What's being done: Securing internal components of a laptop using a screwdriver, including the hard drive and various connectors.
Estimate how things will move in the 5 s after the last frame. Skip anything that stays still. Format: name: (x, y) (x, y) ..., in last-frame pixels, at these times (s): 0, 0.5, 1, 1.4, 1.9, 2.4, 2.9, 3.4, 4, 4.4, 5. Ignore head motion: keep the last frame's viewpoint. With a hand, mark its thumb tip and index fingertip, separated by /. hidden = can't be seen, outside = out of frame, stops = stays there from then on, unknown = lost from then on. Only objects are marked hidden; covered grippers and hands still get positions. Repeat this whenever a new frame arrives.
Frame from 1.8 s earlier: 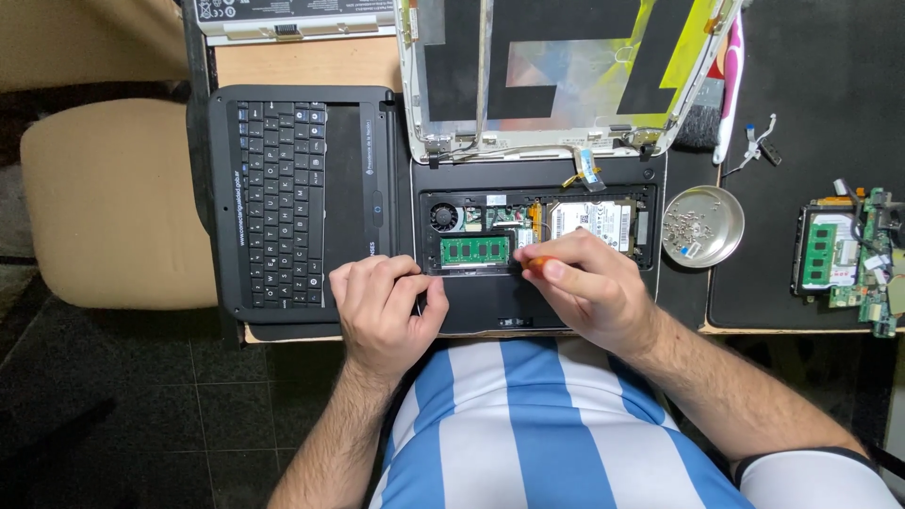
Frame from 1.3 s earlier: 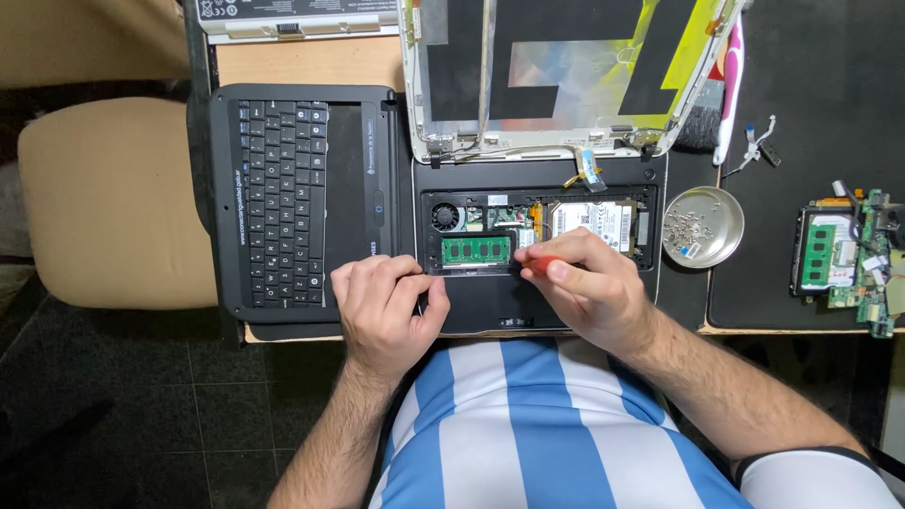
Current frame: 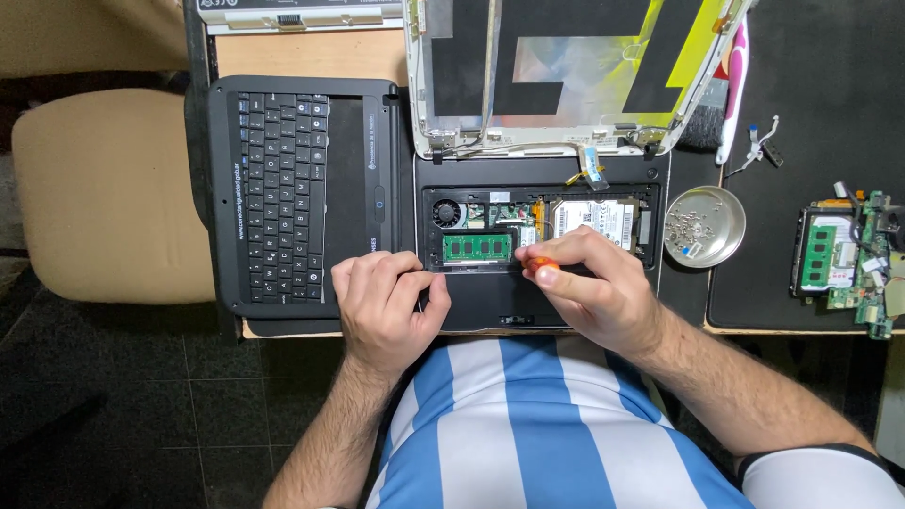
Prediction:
orange-handled screwdriver: (540, 264) (571, 283) (678, 317) (787, 251) (762, 231) (769, 230) (802, 217) (806, 214) (818, 220) (829, 220) (828, 227)
left hand: (438, 269)/(432, 280) (446, 272)/(439, 289) (554, 277)/(545, 274) (557, 262)/(550, 256) (559, 261)/(554, 256) (558, 261)/(553, 256) (556, 265)/(551, 260) (554, 268)/(550, 261) (692, 266)/(686, 248) (714, 240)/(707, 234) (685, 229)/(663, 232)
right hand: (528, 270)/(529, 274) (555, 287)/(582, 294) (650, 324)/(665, 315) (745, 253)/(847, 250) (723, 231)/(812, 227) (727, 231)/(818, 225) (765, 223)/(863, 210) (778, 221)/(864, 202) (790, 223)/(878, 205) (795, 227)/(886, 207) (787, 231)/(886, 224)

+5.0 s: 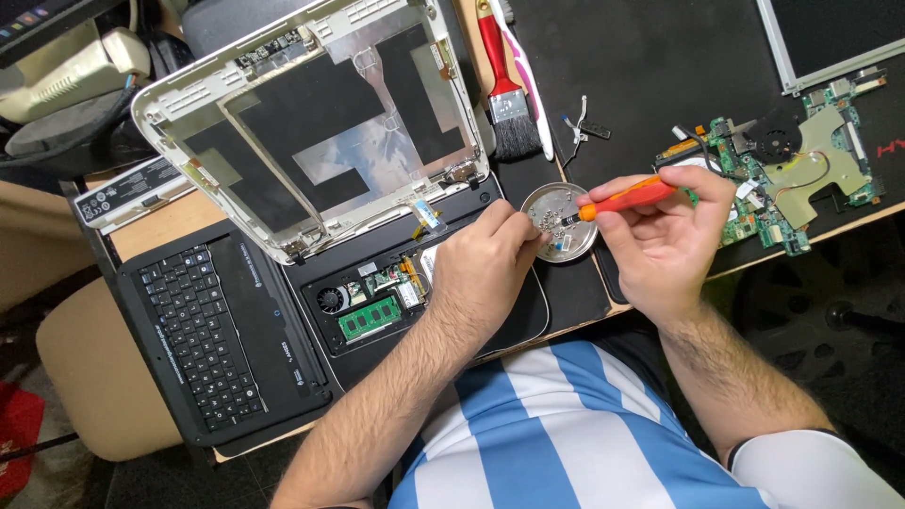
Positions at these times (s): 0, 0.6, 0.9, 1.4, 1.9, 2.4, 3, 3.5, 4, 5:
orange-handled screwdriver: (625, 198) (614, 203) (613, 208) (619, 210) (612, 215) (614, 212) (603, 190) (571, 228) (561, 284) (543, 284)
left hand: (542, 232)/(518, 245) (545, 233)/(523, 244) (537, 235)/(531, 238) (541, 231)/(525, 241) (548, 234)/(530, 240) (550, 238)/(534, 233) (449, 308)/(438, 308) (441, 322)/(427, 330) (446, 322)/(443, 321) (444, 321)/(440, 323)
right hand: (601, 212)/(662, 181) (591, 216)/(650, 185) (586, 221)/(651, 183) (596, 221)/(656, 195) (589, 227)/(652, 202) (593, 223)/(656, 197) (593, 204)/(630, 156) (557, 244)/(610, 206) (540, 290)/(588, 292) (527, 285)/(553, 288)

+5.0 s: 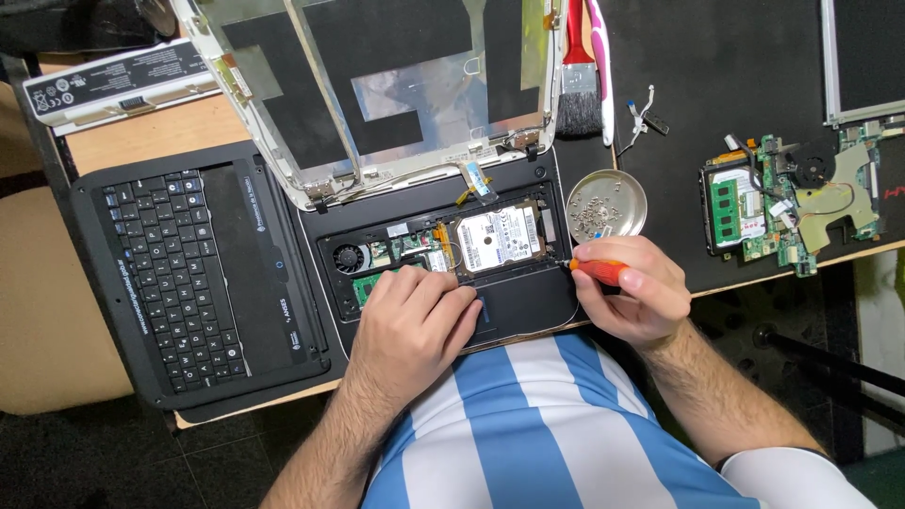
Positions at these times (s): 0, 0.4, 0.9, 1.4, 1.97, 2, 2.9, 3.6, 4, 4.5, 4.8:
orange-handled screwdriver: (600, 270) (596, 268) (585, 270) (573, 263) (565, 266) (565, 266) hidden hidden hidden hidden hidden
right hand: (573, 270)/(618, 276) (572, 269)/(613, 274) (567, 267)/(592, 269) (563, 277)/(624, 276) (563, 277)/(610, 276) (560, 271)/(611, 273) (588, 272)/(579, 264) (595, 268)/(581, 258) (598, 273)/(584, 270) (588, 262)/(582, 263) (587, 270)/(579, 270)

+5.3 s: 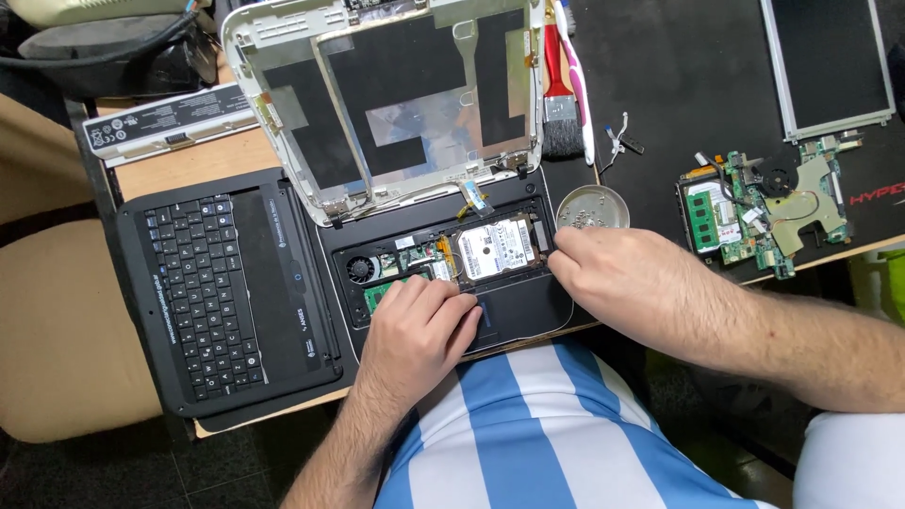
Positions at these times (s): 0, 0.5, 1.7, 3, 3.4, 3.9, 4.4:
orange-handled screwdriver: hidden hidden hidden hidden (655, 250) (684, 225) (665, 225)
right hand: (584, 262)/(574, 266) (583, 268)/(569, 269) (615, 270)/(596, 280) (588, 266)/(573, 267) (623, 265)/(635, 246) (663, 219)/(686, 213) (629, 224)/(665, 213)

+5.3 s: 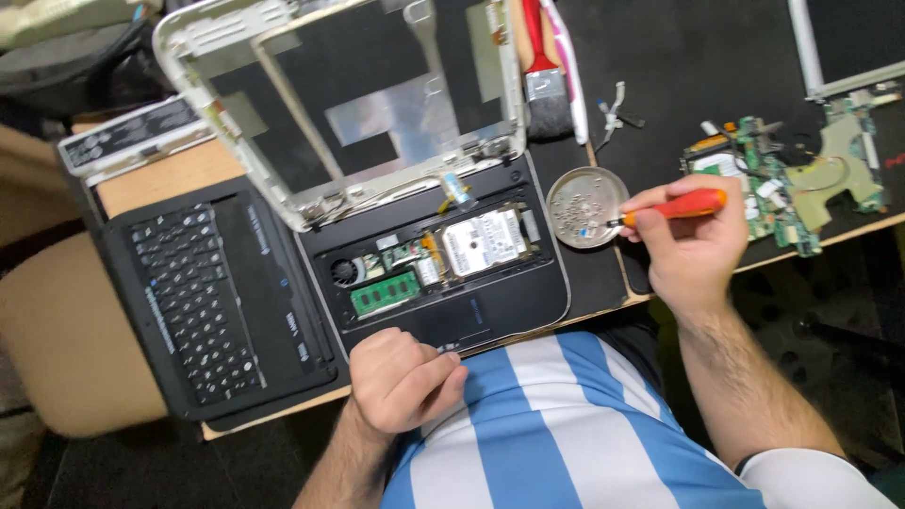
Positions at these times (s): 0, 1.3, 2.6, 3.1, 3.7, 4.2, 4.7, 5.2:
orange-handled screwdriver: (672, 208) (494, 297) (496, 294) (493, 293) (475, 267) (326, 218) (337, 211) (315, 258)
left hand: (464, 369)/(457, 365) (438, 311)/(439, 307) (436, 316)/(436, 315) (434, 316)/(434, 316) (364, 317)/(362, 319) (357, 309)/(312, 287) (368, 305)/(316, 276) (375, 301)/(321, 268)
right hand: (641, 202)/(678, 193) (467, 310)/(480, 281) (470, 309)/(484, 276) (468, 309)/(480, 278) (451, 282)/(462, 247) (314, 237)/(303, 177) (325, 231)/(314, 177) (322, 262)/(298, 255)

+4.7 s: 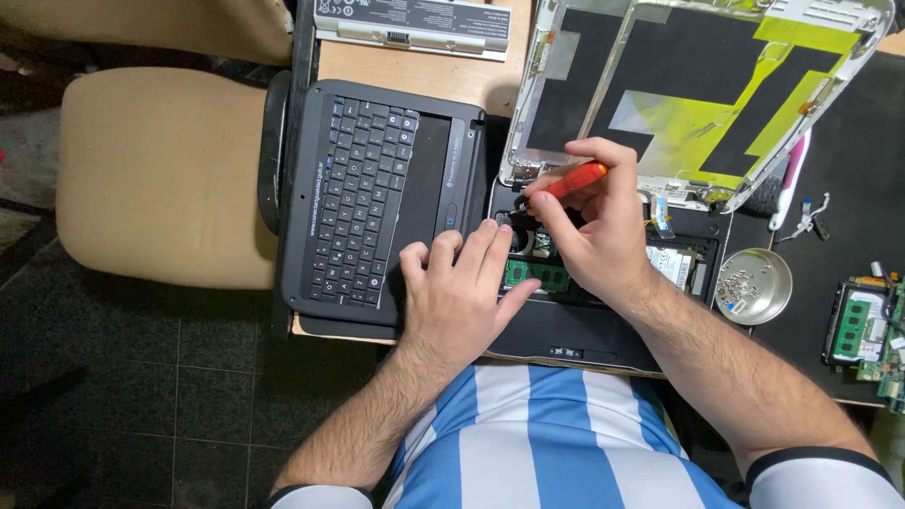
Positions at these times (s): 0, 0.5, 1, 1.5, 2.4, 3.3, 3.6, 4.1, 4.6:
orange-handled screwdriver: (568, 184) (530, 217) hidden hidden hidden hidden hidden (641, 390) (847, 353)
left hand: (533, 281)/(504, 232) (533, 279)/(507, 226) (545, 297)/(506, 234) (539, 289)/(502, 234) (519, 269)/(497, 231) (500, 263)/(494, 241) (497, 267)/(498, 241) (514, 275)/(502, 239) (558, 283)/(551, 266)
right hand: (538, 195)/(572, 143) (526, 223)/(524, 207) (529, 224)/(535, 220) (515, 230)/(527, 212) (523, 227)/(529, 220) (526, 225)/(518, 222) (531, 221)/(527, 222) (618, 402)/(623, 389) (802, 337)/(849, 345)

